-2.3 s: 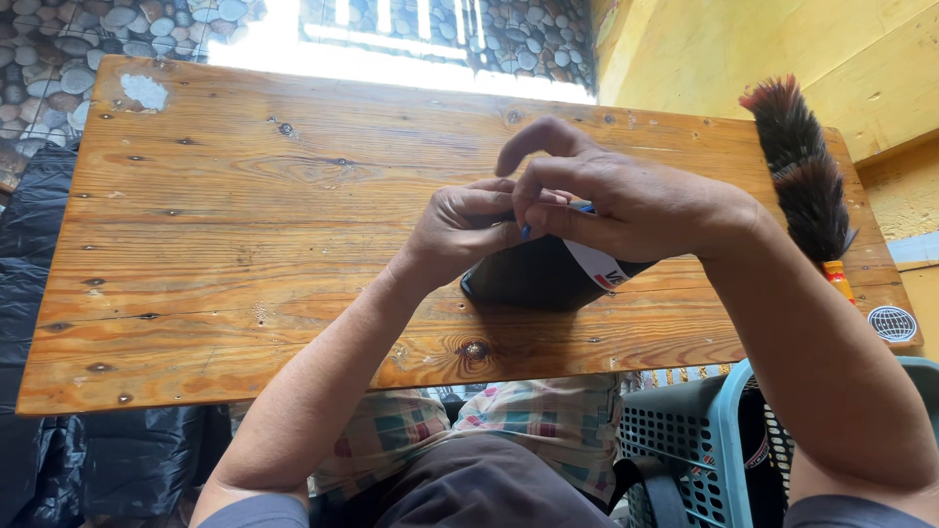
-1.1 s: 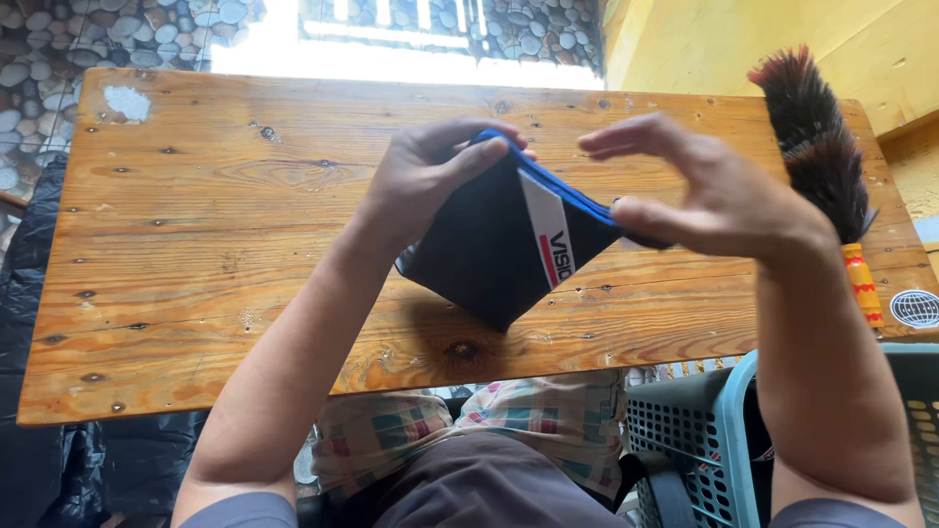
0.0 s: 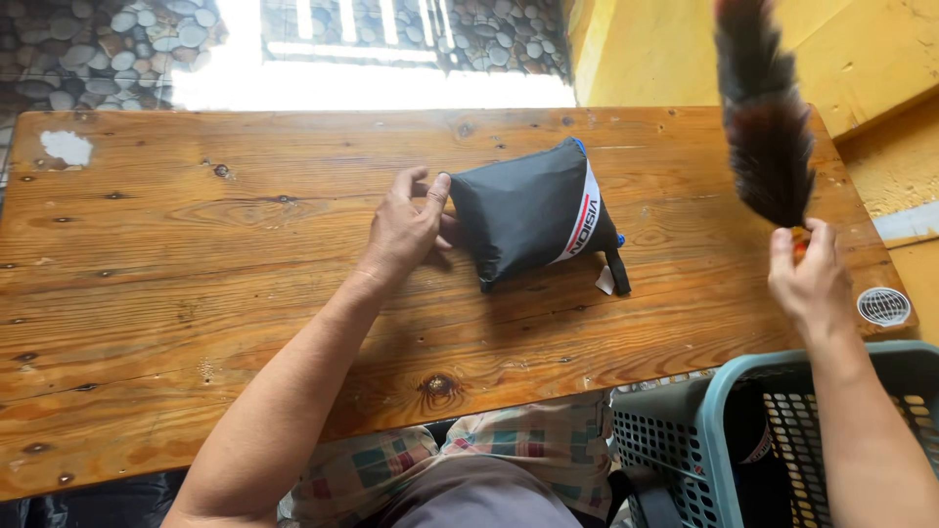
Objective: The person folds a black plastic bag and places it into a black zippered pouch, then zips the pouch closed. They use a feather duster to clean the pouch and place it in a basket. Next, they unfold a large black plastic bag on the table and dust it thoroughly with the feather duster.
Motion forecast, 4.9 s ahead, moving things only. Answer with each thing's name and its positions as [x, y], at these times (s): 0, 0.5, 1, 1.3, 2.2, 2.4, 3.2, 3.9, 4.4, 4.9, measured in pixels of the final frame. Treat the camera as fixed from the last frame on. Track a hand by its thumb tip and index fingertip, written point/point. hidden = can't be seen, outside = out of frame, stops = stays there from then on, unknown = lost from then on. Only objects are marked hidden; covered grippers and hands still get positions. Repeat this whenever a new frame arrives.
black zippered VISION pouch: [531, 213] [532, 196] [532, 208] [530, 210] [511, 219] [495, 230] [490, 229] [499, 221] [498, 222] [492, 214]
feather duster with orange handle: [769, 139] [609, 280] [677, 150] [600, 103] [545, 265] [629, 216] [573, 232] [635, 201] [607, 140] [610, 122]
left hand: [448, 178]/[429, 170] [419, 166]/[439, 180] [468, 185]/[442, 181] [513, 200]/[461, 187] [450, 283]/[461, 257] [464, 297]/[466, 242] [458, 290]/[450, 245] [429, 248]/[431, 209] [448, 201]/[417, 179] [471, 231]/[443, 167]
right hand: [782, 239]/[800, 228] [712, 335]/[706, 291] [708, 252]/[716, 261] [629, 191]/[619, 202] [659, 354]/[644, 307] [666, 333]/[661, 287] [667, 331]/[662, 289] [681, 324]/[676, 284] [600, 242]/[605, 250] [591, 242]/[593, 241]

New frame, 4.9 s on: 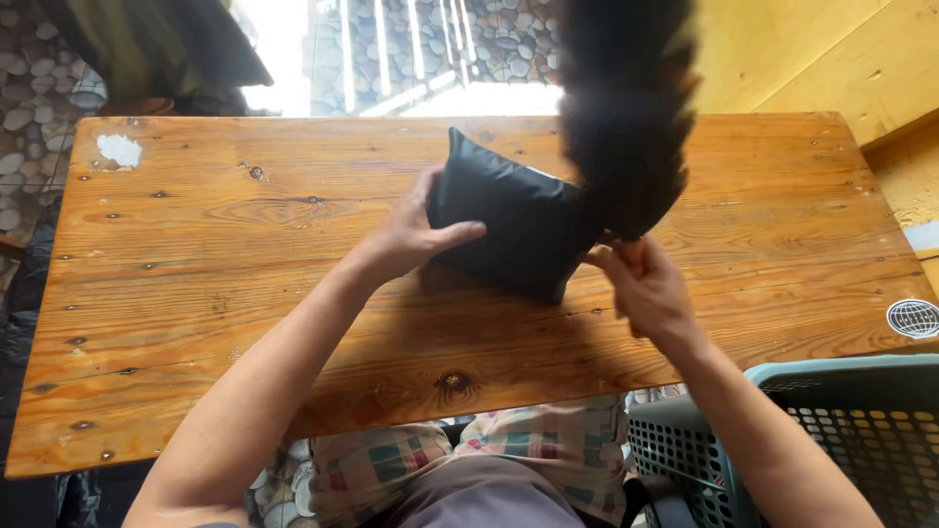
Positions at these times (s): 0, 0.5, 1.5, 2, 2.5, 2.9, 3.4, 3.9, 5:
black zippered VISION pouch: [511, 217] [491, 216] [486, 214] [461, 217] [428, 205] [435, 212] [433, 209] [433, 216] [431, 219]
feather duster with orange handle: [627, 125] [610, 226] [842, 178] [822, 169] stops
left hand: [489, 233]/[463, 171] [440, 259]/[451, 238] [443, 281]/[461, 221] [412, 218]/[395, 213] [370, 174]/[372, 167] [389, 179]/[383, 192] [450, 206]/[423, 157] [451, 213]/[422, 170] [451, 216]/[422, 177]
right hand: [608, 245]/[611, 245] [699, 315]/[710, 316] [862, 259]/[886, 258] [510, 190]/[514, 195] [482, 193]/[479, 174] [491, 189]/[493, 166] [444, 209]/[442, 159] [446, 217]/[437, 173] [445, 220]/[437, 176]

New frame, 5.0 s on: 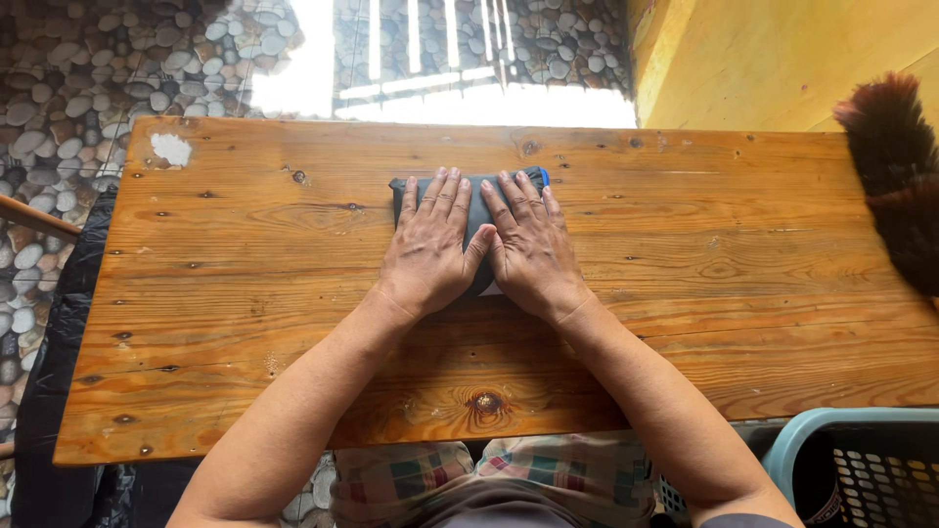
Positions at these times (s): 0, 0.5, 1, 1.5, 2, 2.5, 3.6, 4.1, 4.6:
black zippered VISION pouch: [474, 229] [476, 230] [483, 240] [507, 245] [758, 332] outside outside outside outside
left hand: [497, 228]/[468, 185] [496, 228]/[468, 184] [470, 212]/[426, 160] [466, 194]/[443, 200] [663, 271]/[636, 279] outside/[885, 493] outside outside [775, 415]/[739, 389]
right hand: [488, 230]/[483, 185] [489, 232]/[484, 185] [510, 207]/[543, 158] [552, 209]/[562, 188] [784, 294]/[763, 276] outside outside outside [909, 425]/[912, 409]

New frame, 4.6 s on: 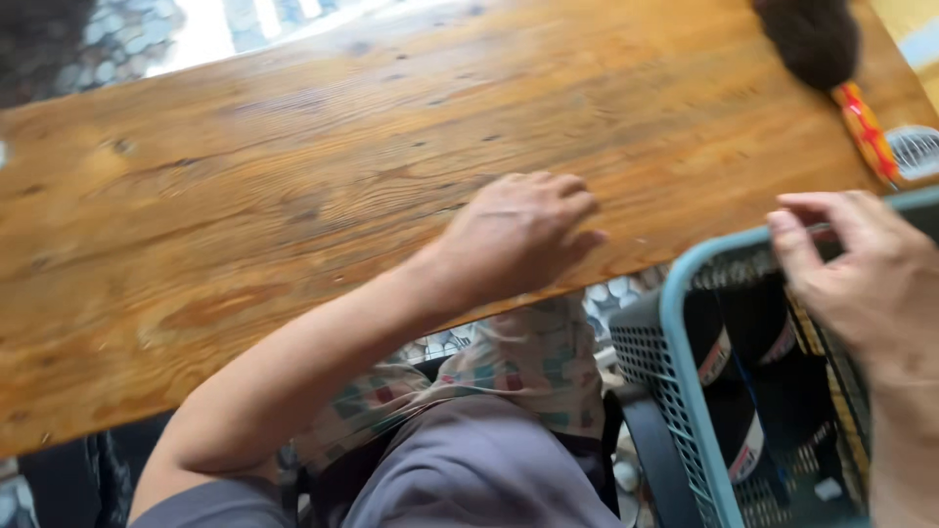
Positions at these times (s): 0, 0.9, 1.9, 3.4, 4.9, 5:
large black plastic bag: hidden [34, 505] [34, 505] [69, 404] outside [96, 351]
left hand: [608, 242]/[581, 228] [177, 290]/[134, 269] outside outside unknown
right hand: [775, 221]/[779, 204] [284, 284]/[254, 236] [103, 499]/[109, 494] [124, 459]/[139, 454] [63, 275]/[60, 244] [234, 216]/[200, 177]

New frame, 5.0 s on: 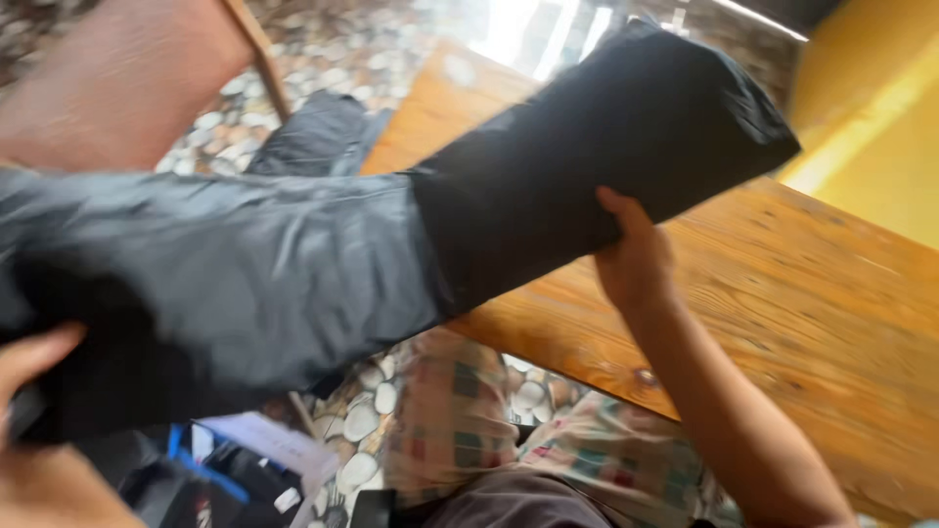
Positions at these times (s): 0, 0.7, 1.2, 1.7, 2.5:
large black plastic bag: [403, 249] [688, 236] [667, 240] [680, 246] [686, 244]
right hand: [593, 237]/[601, 199] [935, 339]/outside [762, 265]/[783, 235] [880, 313]/[901, 291] [923, 298]/outside

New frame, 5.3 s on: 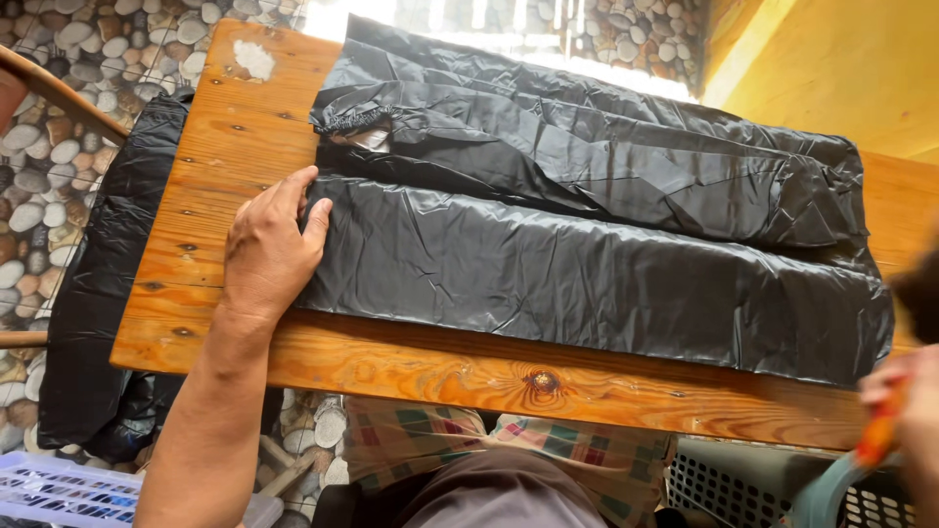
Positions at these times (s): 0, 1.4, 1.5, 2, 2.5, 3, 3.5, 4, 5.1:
feather duster with orange handle: [917, 308] [548, 318] [565, 315] [493, 370] [560, 364] [833, 421] [714, 383] [564, 307] [926, 269]
large black plastic bag: [587, 213] [579, 216] [586, 219] [582, 213] [572, 221] [561, 211] [559, 213] [575, 212] [570, 214]
left hand: [326, 206]/[313, 171] [292, 190]/[285, 171] [263, 171]/[259, 157] [427, 255]/[419, 218] [478, 294]/[476, 232] [492, 261]/[461, 250] [533, 220]/[545, 172] [511, 191]/[525, 152] [486, 132]/[475, 107]
right hand: [879, 361]/[839, 389] [592, 498]/[585, 439] [566, 491]/[561, 430] [576, 504]/[569, 445] [644, 511]/[652, 443] outside/[762, 501] outside/[704, 484] [627, 445]/[630, 383] [902, 348]/[930, 328]

